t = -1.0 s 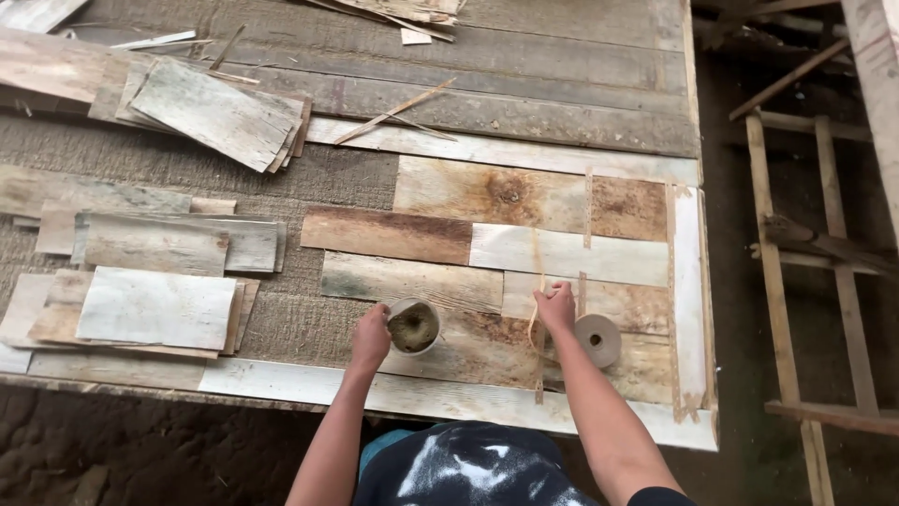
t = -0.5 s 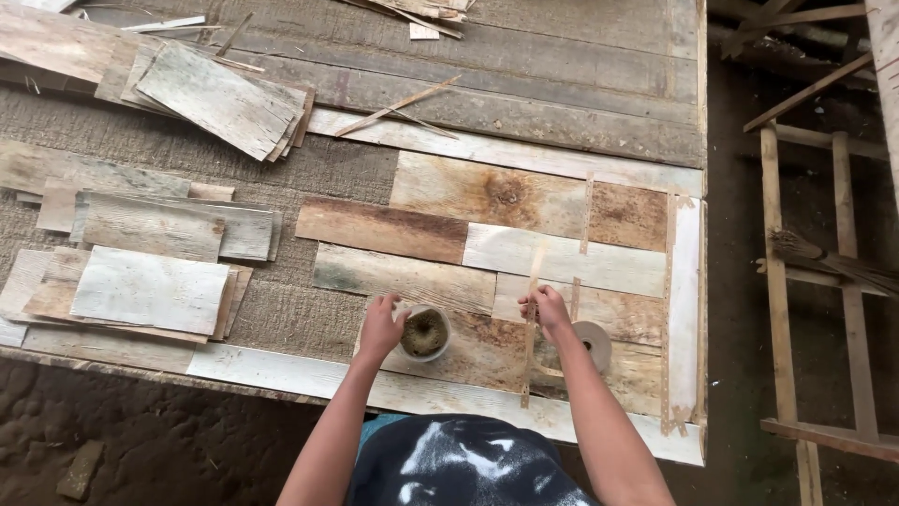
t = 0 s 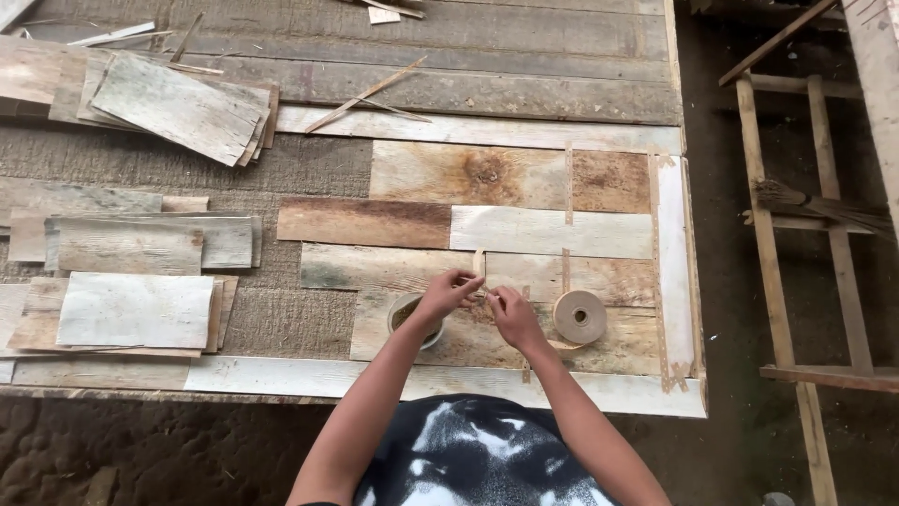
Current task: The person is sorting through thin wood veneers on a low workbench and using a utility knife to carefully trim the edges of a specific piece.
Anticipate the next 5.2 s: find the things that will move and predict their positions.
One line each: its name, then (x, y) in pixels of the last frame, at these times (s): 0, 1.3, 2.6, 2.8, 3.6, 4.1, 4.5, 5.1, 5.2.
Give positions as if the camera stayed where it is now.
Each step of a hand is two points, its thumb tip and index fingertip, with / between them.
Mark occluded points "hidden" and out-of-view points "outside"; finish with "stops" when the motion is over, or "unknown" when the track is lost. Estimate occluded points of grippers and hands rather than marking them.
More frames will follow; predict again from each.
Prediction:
roll of brown paper tape: (580, 316) (580, 316) (580, 316) (579, 311) (600, 274) (605, 241) (599, 249) stops
strip of brown paper tape: (482, 281) (471, 292) (473, 298) (487, 295) (496, 279) (493, 273) (449, 260) (447, 292) (451, 294)
left hand: (482, 279)/(475, 277) (456, 269)/(450, 266) (442, 269)/(435, 267) (439, 268)/(432, 265) (404, 256)/(398, 255) (399, 251)/(394, 248) (413, 253)/(407, 251) (432, 275)/(424, 273) (435, 282)/(426, 275)
right hand: (487, 291)/(488, 301) (489, 298)/(487, 293) (498, 324)/(501, 313) (560, 320)/(571, 311) (602, 248)/(613, 264) (591, 222)/(618, 233) (486, 237)/(489, 228) (458, 303)/(456, 312) (463, 308)/(460, 314)

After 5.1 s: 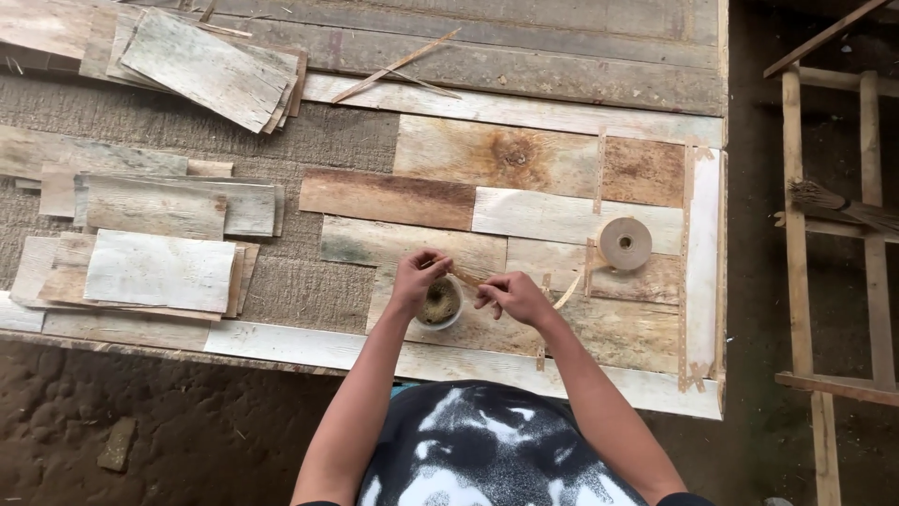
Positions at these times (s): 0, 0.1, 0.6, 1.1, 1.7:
left hand: (455, 259)/(447, 257) (458, 266)/(449, 259) (450, 270)/(442, 260) (435, 270)/(424, 258) (428, 265)/(417, 256)
right hand: (480, 289)/(477, 298) (485, 294)/(481, 300) (493, 298)/(489, 298) (495, 300)/(492, 295) (501, 293)/(500, 285)

